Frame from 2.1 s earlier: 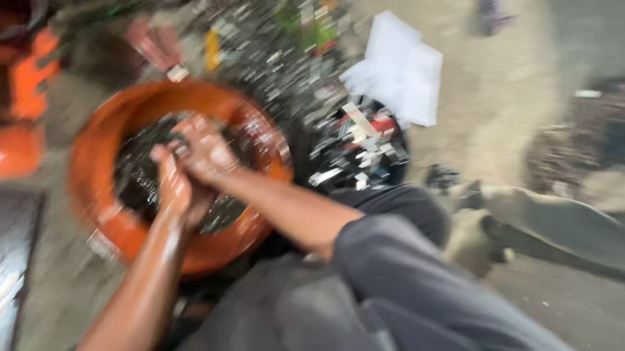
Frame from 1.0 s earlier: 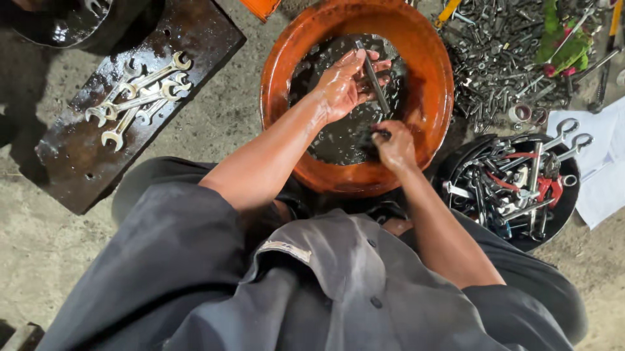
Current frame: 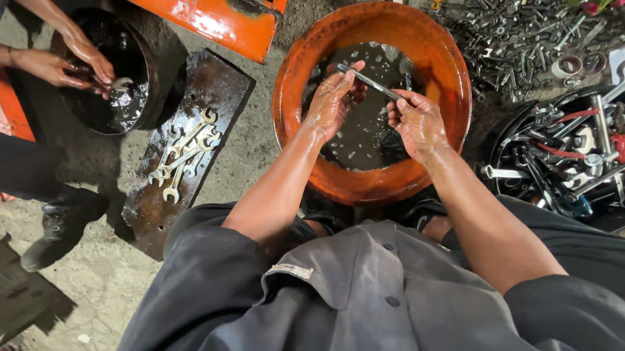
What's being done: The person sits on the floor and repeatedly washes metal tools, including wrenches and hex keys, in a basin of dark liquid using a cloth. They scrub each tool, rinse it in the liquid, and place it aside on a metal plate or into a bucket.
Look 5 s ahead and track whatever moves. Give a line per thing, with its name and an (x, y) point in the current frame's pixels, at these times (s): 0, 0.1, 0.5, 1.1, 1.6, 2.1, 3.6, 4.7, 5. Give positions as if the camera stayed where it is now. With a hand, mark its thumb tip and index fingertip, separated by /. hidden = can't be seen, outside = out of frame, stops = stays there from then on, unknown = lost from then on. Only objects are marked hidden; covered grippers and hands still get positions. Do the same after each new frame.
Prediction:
dark metal hex key: (369, 82) (370, 83) (370, 86) (371, 87) (370, 90) (350, 109) (356, 129) (390, 95) (545, 104)
dark green cleaning cloth: (393, 144) (393, 144) (393, 144) (393, 144) (393, 144) (386, 149) (352, 101) (380, 139) (380, 139)
left hand: (349, 74)/(360, 66) (348, 75)/(359, 67) (347, 78)/(358, 70) (346, 80)/(357, 72) (341, 78)/(350, 70) (339, 83)/(349, 70) (326, 77)/(348, 84) (367, 85)/(378, 81) (335, 99)/(331, 100)
right hand: (399, 101)/(392, 94) (400, 100)/(393, 92) (401, 99)/(394, 92) (400, 100)/(392, 93) (398, 109)/(396, 93) (389, 165)/(388, 141) (365, 111)/(355, 91) (394, 110)/(398, 93) (539, 115)/(546, 101)

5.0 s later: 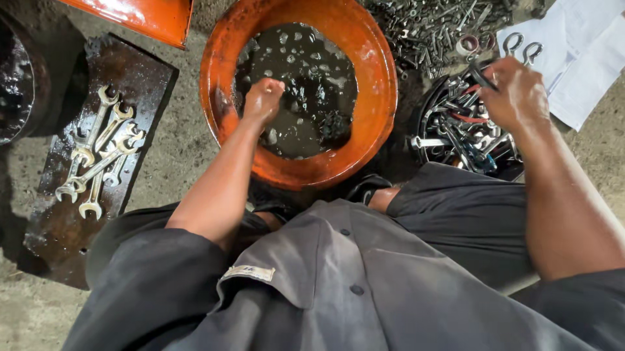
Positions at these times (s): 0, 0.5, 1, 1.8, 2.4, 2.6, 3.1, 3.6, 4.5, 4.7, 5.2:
dark green cleaning cloth: (334, 127) (334, 127) (313, 67) (291, 60) stops
purple-handled tool: hidden hidden hidden hidden (329, 149) (331, 140) (339, 112) (307, 120) (435, 74) (476, 89) (477, 143)
left hand: (285, 82)/(281, 83) (290, 116)/(278, 93) (298, 136)/(300, 131) (311, 147)/(312, 130) (318, 155)/(318, 160) (318, 147)/(319, 155) (301, 114)/(302, 115) (313, 95)/(315, 95) (290, 115)/(283, 114) (287, 115)/(281, 114) (287, 121)/(281, 123)
right hand: (477, 88)/(482, 75) (344, 124)/(346, 93) (321, 79)/(323, 63) (336, 151)/(329, 131) (335, 157)/(334, 155) (339, 147)/(340, 152) (359, 129)/(353, 133) (319, 129)/(311, 132) (428, 89)/(430, 84) (479, 107)/(483, 111) (502, 121)/(497, 120)

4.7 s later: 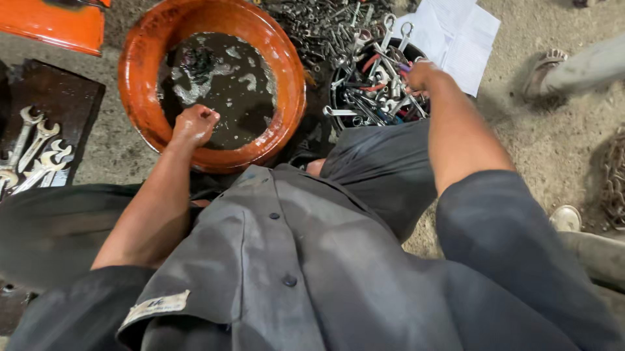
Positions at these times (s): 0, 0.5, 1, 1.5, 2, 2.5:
purple-handled tool: (398, 66) (408, 117) hidden hidden hidden hidden
small dark metal tool: hidden hidden hidden hidden (226, 104) (245, 102)
left hand: (217, 116)/(210, 116) (218, 122)/(213, 125) (238, 114)/(234, 104) (220, 125)/(220, 116) (240, 107)/(242, 99) (261, 106)/(256, 89)
right hand: (404, 83)/(409, 86) (426, 93)/(422, 93) (427, 71)/(420, 63) (426, 57)/(421, 46) (348, 56)/(348, 40) (257, 100)/(257, 100)

